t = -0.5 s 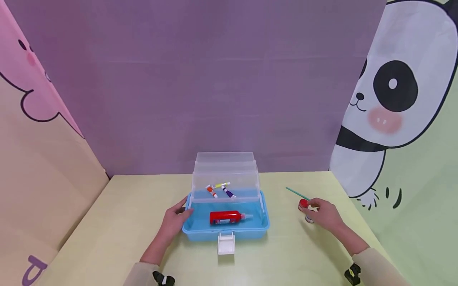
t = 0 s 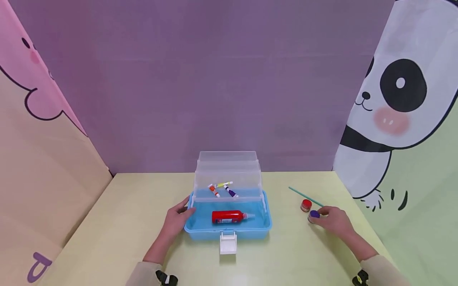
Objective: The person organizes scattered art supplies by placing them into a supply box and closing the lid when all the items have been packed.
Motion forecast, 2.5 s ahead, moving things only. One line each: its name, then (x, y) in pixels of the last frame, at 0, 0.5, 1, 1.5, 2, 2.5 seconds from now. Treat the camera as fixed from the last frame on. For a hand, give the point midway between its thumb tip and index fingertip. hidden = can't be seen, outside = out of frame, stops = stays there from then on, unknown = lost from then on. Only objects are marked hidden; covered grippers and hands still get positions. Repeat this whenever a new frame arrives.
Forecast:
purple-lidded paint jar: (313, 216) (314, 216) (314, 208) (303, 192) (287, 177) (271, 163)
right hand: (306, 215) (305, 215) (304, 207) (294, 191) (278, 177) (263, 164)

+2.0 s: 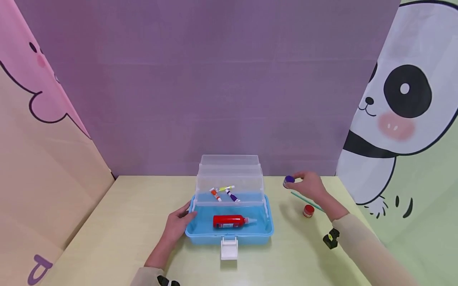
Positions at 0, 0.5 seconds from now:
purple-lidded paint jar: (289, 181) (273, 167)
right hand: (280, 181) (266, 168)

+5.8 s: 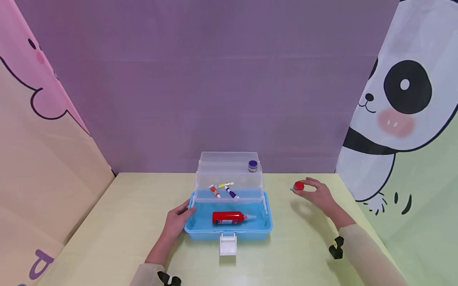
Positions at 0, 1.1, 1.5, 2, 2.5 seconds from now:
red-lidded paint jar: (298, 188) (260, 163) (247, 161) stops
right hand: (289, 185) (252, 163) (240, 161) stops

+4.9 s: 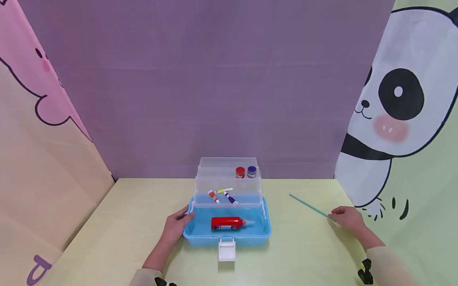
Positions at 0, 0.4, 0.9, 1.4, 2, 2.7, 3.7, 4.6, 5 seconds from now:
teal paintbrush: (314, 209) (313, 208) (313, 208) (312, 209) (313, 200) (307, 183) (275, 167) (240, 161) (229, 159)
right hand: (322, 213) (323, 217) (323, 216) (321, 217) (322, 211) (316, 191) (285, 172) (252, 163) (241, 161)

